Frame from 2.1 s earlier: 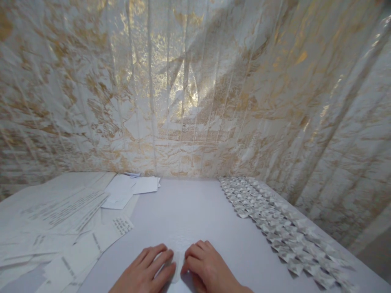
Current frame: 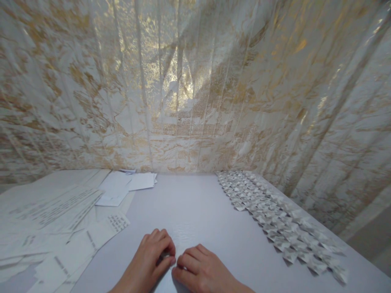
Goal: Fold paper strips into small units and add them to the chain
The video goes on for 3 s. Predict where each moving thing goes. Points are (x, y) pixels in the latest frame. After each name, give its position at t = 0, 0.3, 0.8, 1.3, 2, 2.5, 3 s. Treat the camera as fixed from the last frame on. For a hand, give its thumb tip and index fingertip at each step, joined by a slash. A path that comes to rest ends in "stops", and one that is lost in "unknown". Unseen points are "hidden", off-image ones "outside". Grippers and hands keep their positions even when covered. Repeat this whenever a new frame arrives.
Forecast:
small white paper piece: (175, 261) (175, 262) (175, 260) (176, 258) (175, 254) (179, 259) (184, 260)
left hand: (172, 257)/(172, 261) (173, 260)/(173, 261) (167, 257)/(171, 256) (167, 256)/(168, 258) (156, 240)/(158, 243) unknown
right hand: (172, 280)/(177, 274) (171, 278)/(176, 274) (172, 279)/(176, 275) (173, 280)/(175, 276) (171, 278)/(173, 271) (184, 264)/(175, 267) (180, 257)/(176, 249)

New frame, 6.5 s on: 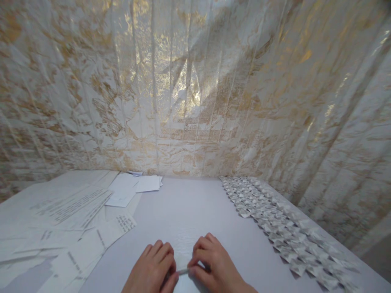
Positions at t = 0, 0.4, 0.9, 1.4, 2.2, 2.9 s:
left hand: (172, 272)/(174, 276) (176, 264)/(173, 273) (177, 264)/(173, 270) (173, 261)/(177, 266) (176, 267)/(178, 276) (179, 260)/(181, 272)
right hand: (191, 271)/(189, 269) (191, 264)/(192, 264) (193, 266)/(192, 264) (190, 274)/(188, 271) (203, 272)/(195, 276) (184, 268)/(188, 268)

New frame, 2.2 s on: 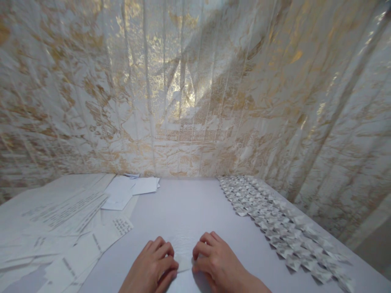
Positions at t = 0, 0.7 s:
right hand: (202, 271)/(194, 276) (182, 268)/(187, 268)

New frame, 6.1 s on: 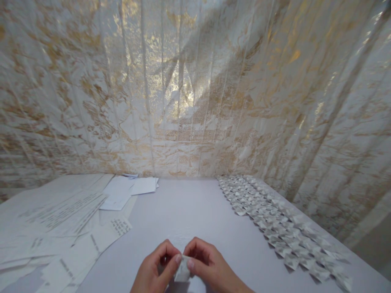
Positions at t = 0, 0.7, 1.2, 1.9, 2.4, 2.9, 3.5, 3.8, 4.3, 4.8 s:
small white paper piece: (183, 268) (191, 255) (184, 260) (182, 264) (183, 266) (184, 263) (185, 262) (187, 255) (189, 253) (185, 253)
left hand: (182, 251)/(178, 267) (187, 255)/(188, 263) (188, 259)/(180, 270) (187, 257)/(178, 273) (185, 258)/(178, 273) (186, 258)/(180, 272) (187, 255)/(179, 271) (185, 253)/(179, 272) (184, 256)/(180, 273) (182, 252)/(184, 258)
right hand: (184, 270)/(185, 263) (194, 263)/(189, 264) (191, 265)/(185, 264) (185, 259)/(182, 260) (190, 265)/(186, 266) (184, 257)/(187, 265) (184, 253)/(189, 264) (187, 246)/(191, 258) (181, 268)/(184, 269) (186, 250)/(186, 257)

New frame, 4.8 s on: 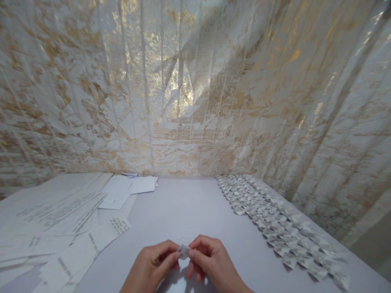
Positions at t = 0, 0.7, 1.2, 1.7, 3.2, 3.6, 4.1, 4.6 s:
small white paper piece: (184, 251) (184, 247) (183, 257) (181, 255) (182, 258) (182, 254) (182, 259) (183, 259)
left hand: (181, 251)/(183, 257) (179, 247)/(179, 254) (183, 249)/(180, 263) (181, 247)/(177, 258) (185, 254)/(179, 269) (184, 251)/(176, 266) (187, 253)/(177, 268) (187, 251)/(174, 268)
right hand: (185, 249)/(185, 255) (188, 246)/(188, 252) (185, 252)/(190, 254) (183, 252)/(188, 254) (181, 252)/(188, 253) (183, 251)/(187, 254) (181, 251)/(188, 256) (185, 253)/(184, 246)

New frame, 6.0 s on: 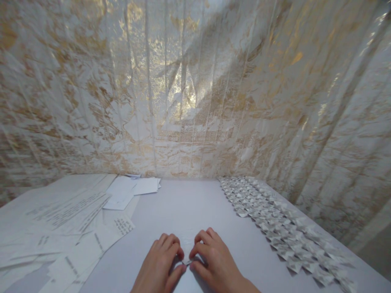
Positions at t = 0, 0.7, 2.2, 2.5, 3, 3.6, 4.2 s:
small white paper piece: (186, 262) (187, 252) (187, 255) (190, 257) (188, 250) (186, 254) (181, 256)
left hand: (182, 267)/(183, 265) (182, 250)/(182, 255) (182, 260)/(188, 257) (185, 255)/(188, 259) (189, 244)/(189, 243) (183, 251)/(185, 255) (175, 257)/(179, 263)
right hand: (192, 266)/(188, 261) (194, 251)/(193, 255) (196, 256)/(187, 252) (195, 261)/(189, 258) (188, 256)/(188, 252) (192, 252)/(187, 252) (189, 263)/(179, 263)

